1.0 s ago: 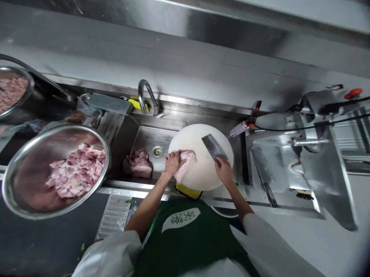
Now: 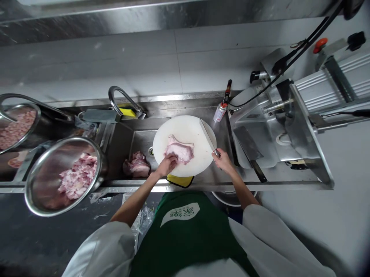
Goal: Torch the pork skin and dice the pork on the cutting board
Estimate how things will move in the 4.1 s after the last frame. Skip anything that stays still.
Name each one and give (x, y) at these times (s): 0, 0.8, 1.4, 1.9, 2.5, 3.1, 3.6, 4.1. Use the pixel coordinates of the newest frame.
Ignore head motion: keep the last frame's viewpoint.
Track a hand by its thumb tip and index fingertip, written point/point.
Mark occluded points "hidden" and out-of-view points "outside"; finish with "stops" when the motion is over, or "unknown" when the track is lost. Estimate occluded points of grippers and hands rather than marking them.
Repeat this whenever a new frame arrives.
steel cleaver: (203, 137) (212, 137) (211, 136) (202, 141) (202, 139) stops
main piece of raw pork: (180, 151) (176, 151) (177, 152) (177, 152) (179, 157) (170, 158) (174, 159) (167, 147)
left hand: (174, 162)/(177, 161) (188, 146)/(188, 146) (149, 174)/(147, 179) (145, 182)/(146, 180) (177, 162)/(179, 158) (166, 171)/(168, 170) (175, 159)/(168, 158) (171, 148)/(168, 145)

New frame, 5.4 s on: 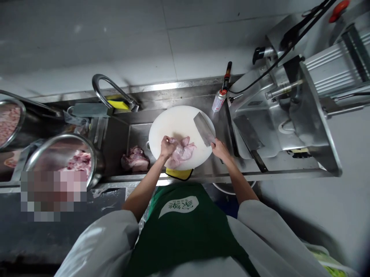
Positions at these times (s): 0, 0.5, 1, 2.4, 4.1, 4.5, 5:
steel cleaver: (205, 129) (205, 129) (207, 131) (190, 147) (191, 148) (190, 151) (179, 131)
main piece of raw pork: (180, 152) (183, 143) (182, 144) (179, 143) (178, 143) (178, 145) (181, 141)
left hand: (178, 141)/(171, 140) (182, 159)/(182, 160) (175, 156)/(175, 151) (181, 148)/(177, 139) (181, 145)/(177, 136) (179, 145)/(175, 136) (180, 149)/(181, 142)
right hand: (212, 143)/(212, 142) (212, 143)/(212, 142) (212, 145)/(212, 146) (197, 164)/(198, 166) (196, 162)/(195, 164) (194, 164)/(194, 166) (183, 148)/(185, 147)

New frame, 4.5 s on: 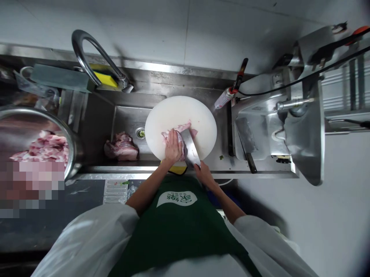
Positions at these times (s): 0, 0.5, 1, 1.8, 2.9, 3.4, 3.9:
steel cleaver: (191, 148) (181, 126) (175, 122) (186, 160) (209, 160) (218, 165) (210, 152)
small rounded pork chunk: hidden hidden hidden hidden (161, 119) (172, 108) (172, 108)
left hand: (182, 142)/(177, 131) (182, 145)/(183, 138) (173, 149)/(173, 151) (174, 153)/(174, 152) (167, 129)/(164, 129) unknown
right hand: (194, 162)/(194, 163) (184, 144)/(185, 143) (180, 140)/(182, 138) (192, 176)/(193, 176) (211, 179)/(210, 180) (217, 183)/(215, 185) (211, 171)/(210, 172)

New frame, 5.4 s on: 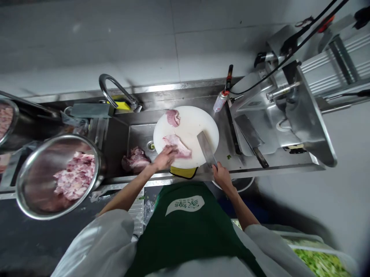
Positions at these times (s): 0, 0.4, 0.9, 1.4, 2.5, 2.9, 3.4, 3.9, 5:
steel cleaver: (206, 148) (186, 146) (184, 148) (173, 133) (177, 139) (187, 140) (184, 152) (174, 145) (181, 155)
left hand: (171, 158)/(175, 154) (173, 150)/(173, 148) (178, 146)/(179, 145) (179, 146)/(180, 146) (185, 156)/(185, 153) (182, 157)/(181, 154) (181, 154)/(181, 154) (181, 154)/(182, 154) (175, 157)/(176, 156)
right hand: (213, 166)/(215, 168) (199, 162)/(200, 161) (192, 157)/(193, 158) (186, 149)/(188, 150) (187, 152)/(189, 153) (197, 153)/(200, 153) (193, 160)/(194, 159) (189, 155)/(191, 156) (195, 163)/(198, 164)

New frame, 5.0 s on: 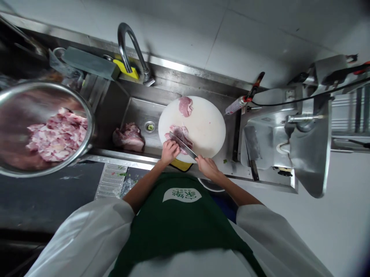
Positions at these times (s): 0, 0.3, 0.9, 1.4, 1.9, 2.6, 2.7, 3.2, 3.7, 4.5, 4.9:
steel cleaver: (184, 147) (180, 140) (181, 142) (162, 122) (155, 112) (175, 142) (178, 143) (201, 158) (220, 157) (208, 149) (176, 142)
main piece of raw pork: (180, 138) (180, 137) (181, 138) (174, 136) (172, 140) (178, 135) (178, 135) (179, 137) (184, 140) (179, 140) (166, 141)
left hand: (177, 147)/(178, 146) (178, 146)/(179, 146) (178, 147)/(180, 147) (175, 148)/(176, 147) (164, 143)/(163, 146) (173, 148)/(174, 146) (172, 148)/(174, 146) (169, 146)/(175, 140) (183, 140)/(183, 138) (162, 137)/(157, 138) (162, 138)/(160, 138)
right hand: (197, 159)/(198, 160) (193, 156)/(195, 155) (191, 156)/(194, 157) (173, 136)/(176, 136) (167, 125)/(170, 127) (190, 151)/(192, 148) (192, 153)/(195, 151) (216, 170)/(219, 171) (223, 175)/(223, 175) (212, 169)/(211, 171) (182, 157)/(182, 158)

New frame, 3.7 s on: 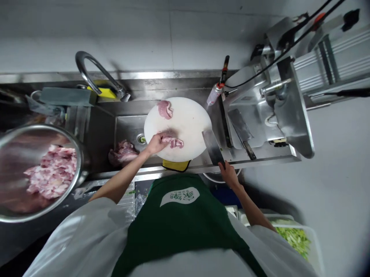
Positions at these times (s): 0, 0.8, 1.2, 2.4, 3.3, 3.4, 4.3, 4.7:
steel cleaver: (213, 147) (198, 143) (166, 146) (191, 142) (181, 147) (180, 148) (198, 146) (197, 146)
main piece of raw pork: (172, 142) (169, 144) (155, 148) (170, 140) (172, 139) (172, 140) (172, 135) (170, 136)
left hand: (170, 142)/(170, 140) (151, 145)/(147, 148) (149, 146)/(149, 147) (161, 150)/(165, 152) (172, 162)/(174, 159) (173, 161)/(174, 159) (170, 136)/(164, 124) (166, 137)/(164, 140)
right hand: (220, 164)/(220, 164) (206, 161)/(207, 163) (175, 158)/(176, 159) (194, 149)/(195, 157) (196, 154)/(198, 155) (197, 153)/(201, 153) (210, 157)/(212, 160) (208, 158)/(210, 161)

